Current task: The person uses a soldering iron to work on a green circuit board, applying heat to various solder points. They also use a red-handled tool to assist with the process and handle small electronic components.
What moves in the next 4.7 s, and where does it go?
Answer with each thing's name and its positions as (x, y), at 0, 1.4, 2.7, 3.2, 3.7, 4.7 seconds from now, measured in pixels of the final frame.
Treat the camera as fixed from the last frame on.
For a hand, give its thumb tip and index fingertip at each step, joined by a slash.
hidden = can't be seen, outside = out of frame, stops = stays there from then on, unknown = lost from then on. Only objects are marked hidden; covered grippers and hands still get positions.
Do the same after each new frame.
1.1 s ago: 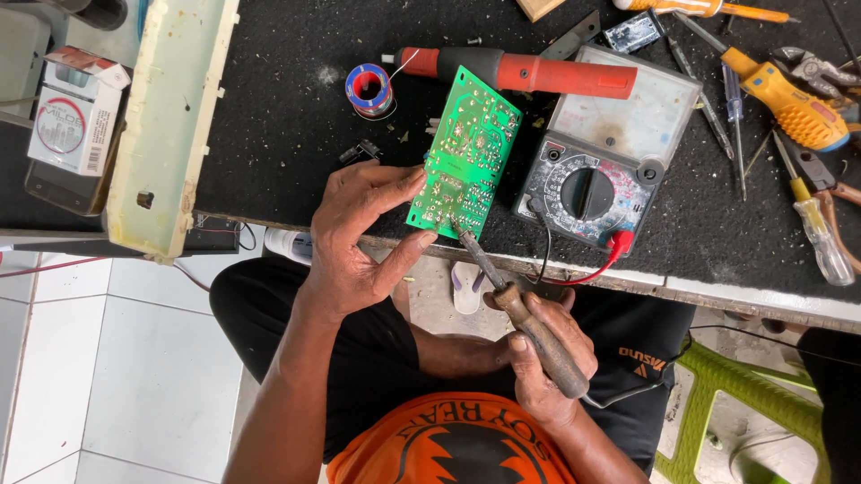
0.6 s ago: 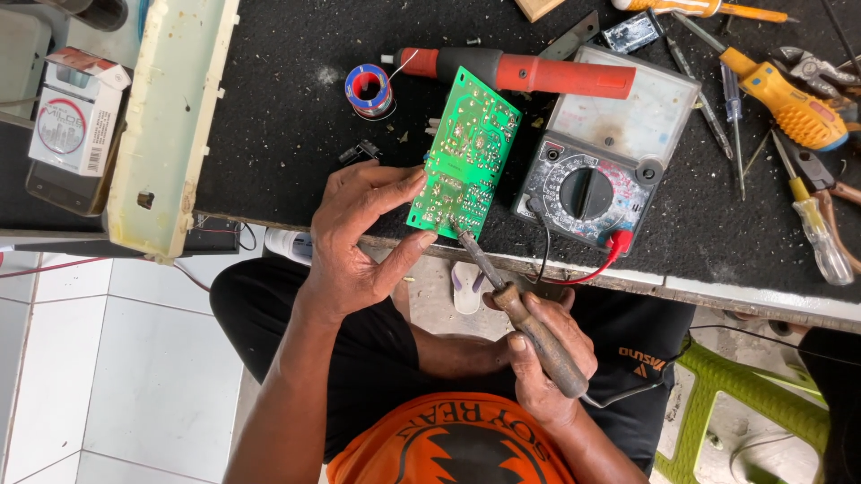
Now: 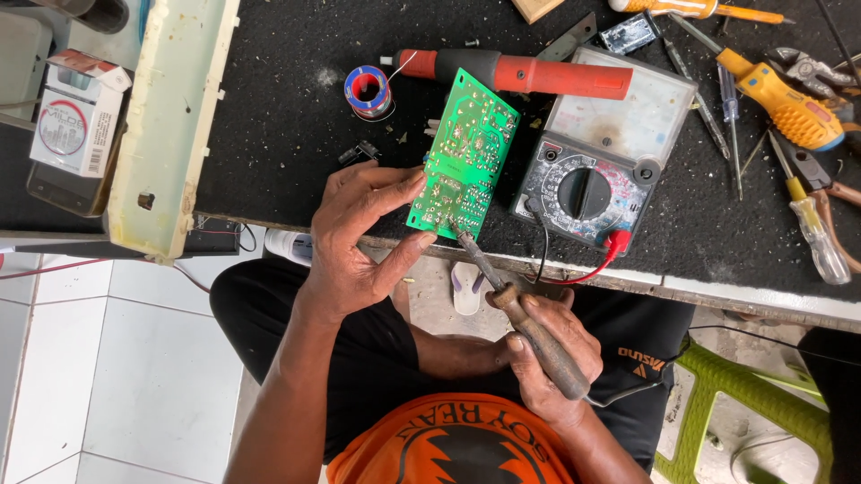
soldering iron with wooden handle: (522, 316) (527, 322) (793, 349) (800, 353) (668, 249) (736, 322)
green circuit board: (464, 156) (463, 156) (464, 154) (488, 158) (476, 161) (478, 173)
right hand: (514, 340)/(529, 304) (516, 341)/(525, 307) (766, 367)/(831, 333) (736, 377)/(834, 357) (587, 267)/(674, 243) (689, 344)/(765, 315)

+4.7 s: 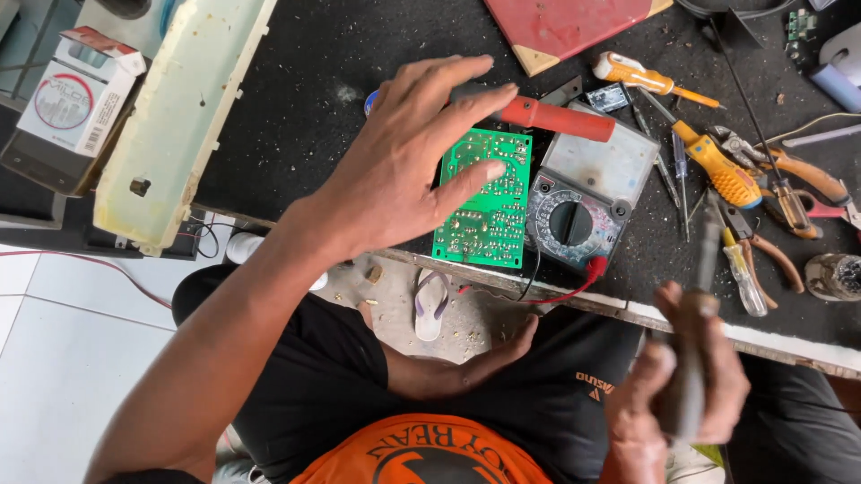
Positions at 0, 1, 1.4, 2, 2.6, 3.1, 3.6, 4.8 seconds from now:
soldering iron with wooden handle: (696, 329) (668, 371) (578, 366) (570, 352) (562, 357) (557, 354) (554, 339) (558, 344)
red desoldering pump: (518, 110) (448, 204) (423, 237) (435, 235) (432, 238) (427, 236) (435, 238) (377, 241)
right hand: (660, 347)/(717, 324) (650, 396)/(694, 360) (567, 387)/(592, 349) (559, 370)/(580, 335) (556, 377)/(573, 345) (552, 373)/(570, 340) (546, 357)/(562, 325) (548, 359)/(563, 328)

